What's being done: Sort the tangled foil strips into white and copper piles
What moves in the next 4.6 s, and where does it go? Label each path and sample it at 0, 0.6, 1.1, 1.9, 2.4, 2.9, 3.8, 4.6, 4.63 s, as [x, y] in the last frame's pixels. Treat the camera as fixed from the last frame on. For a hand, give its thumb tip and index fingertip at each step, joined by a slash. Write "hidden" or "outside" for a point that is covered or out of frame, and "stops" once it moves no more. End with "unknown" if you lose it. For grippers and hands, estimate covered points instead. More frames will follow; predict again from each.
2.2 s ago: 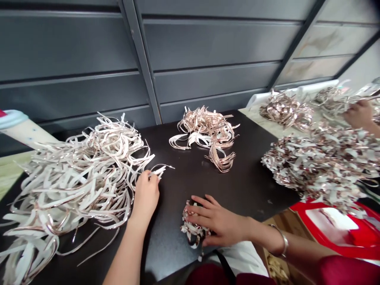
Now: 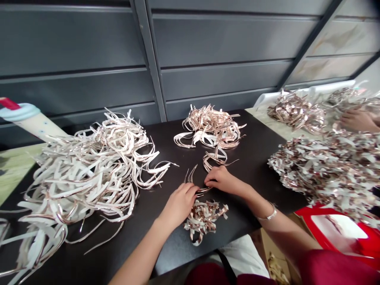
copper and white foil strip: hidden [206, 188] [210, 181] [209, 155] [203, 156] [166, 170] [180, 220] [183, 221] [183, 221]
small bunch of curved copper strips: [197, 188] [196, 187] [198, 191] [194, 195] [196, 195] [189, 178] stops
left hand: [195, 194]/[201, 189] [194, 194]/[199, 192] [196, 195]/[198, 194] [190, 189]/[187, 193] [195, 188]/[195, 187] [183, 182]/[182, 183] [187, 189]/[192, 186] stops
right hand: [207, 182]/[206, 186] [213, 181]/[215, 185] [219, 165]/[220, 169] [223, 146]/[224, 151] [221, 151]/[222, 151] [199, 178]/[197, 181] [193, 184]/[187, 185] [192, 184]/[189, 187] [192, 184]/[189, 188]

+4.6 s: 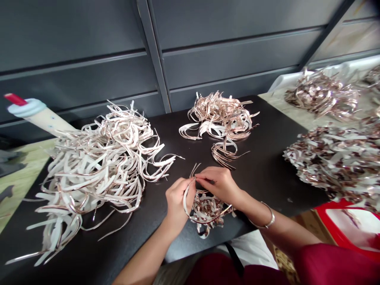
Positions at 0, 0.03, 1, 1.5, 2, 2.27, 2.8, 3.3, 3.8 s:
copper and white foil strip: [189, 216] [189, 216] [193, 218] [173, 214] [173, 196] [172, 179] [178, 210] [192, 219] [192, 219]
left hand: [194, 184]/[199, 180] [194, 185]/[199, 181] [197, 185]/[203, 179] [188, 179]/[194, 181] [186, 174]/[185, 169] [197, 189]/[199, 192] [194, 181]/[197, 191] [197, 186]/[202, 191] [198, 186]/[203, 192]
right hand: [198, 178]/[195, 182] [198, 178]/[195, 182] [202, 177]/[201, 184] [198, 181]/[200, 176] [205, 192]/[206, 194] [210, 185]/[202, 185] [203, 179]/[197, 179] [200, 180]/[200, 186] [199, 181]/[199, 185]

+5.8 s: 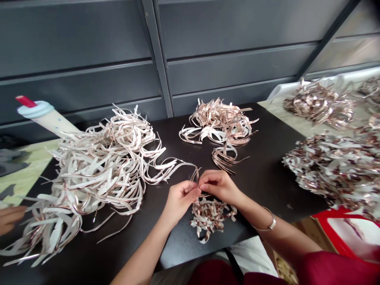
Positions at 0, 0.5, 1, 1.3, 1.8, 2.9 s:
copper and white foil strip: [191, 165] [196, 165] [196, 165] [192, 169] [187, 174] [183, 171]
left hand: [200, 187]/[198, 195] [197, 188]/[201, 193] [198, 190]/[205, 191] [203, 193]/[202, 181] [203, 194]/[197, 185] [195, 184]/[192, 176]

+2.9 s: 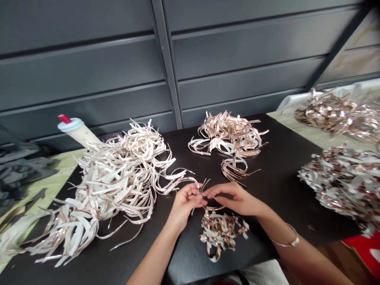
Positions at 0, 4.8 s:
right hand: [215, 198]/[206, 198] [114, 141]/[116, 139]

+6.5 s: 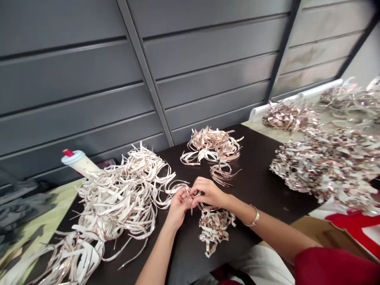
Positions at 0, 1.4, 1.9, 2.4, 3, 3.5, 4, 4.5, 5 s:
copper and white foil strip: [187, 190] [185, 190] [187, 191] [192, 195] [190, 199] [188, 196] [198, 195] hidden hidden
left hand: [194, 198]/[191, 192] [193, 200]/[190, 188] [190, 197]/[194, 199] [193, 204]/[193, 214] [192, 203]/[191, 196] [190, 198]/[189, 189] [187, 199]/[192, 196] [172, 192]/[171, 186] [173, 195]/[167, 184]
right hand: [190, 207]/[191, 197] [200, 197]/[189, 190] [206, 183]/[204, 181] [189, 203]/[195, 200] [194, 197]/[190, 192] [198, 193]/[191, 190] [205, 187]/[204, 180] [207, 230]/[199, 236] [206, 266]/[188, 233]

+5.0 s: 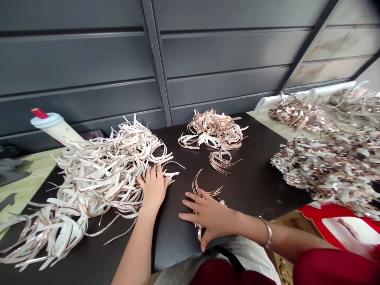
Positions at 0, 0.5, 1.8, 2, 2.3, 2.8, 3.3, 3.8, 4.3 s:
copper and white foil strip: hidden [206, 195] [197, 185] [192, 183] [175, 171] [165, 188] [184, 172] [192, 165] [192, 170]
left hand: [167, 177]/[161, 166] [191, 186]/[193, 182] [183, 182]/[186, 182] [181, 179]/[182, 178] [194, 185]/[191, 181] [188, 179]/[185, 185] [198, 186]/[191, 194] [192, 187]/[192, 195] [197, 189]/[196, 199]
right hand: [197, 250]/[180, 217] [221, 187]/[218, 188] [205, 172]/[201, 174] [208, 172]/[201, 173] [197, 181]/[197, 182] [193, 181]/[194, 182] [193, 188]/[195, 190] [201, 182]/[196, 185] [199, 182]/[200, 186]

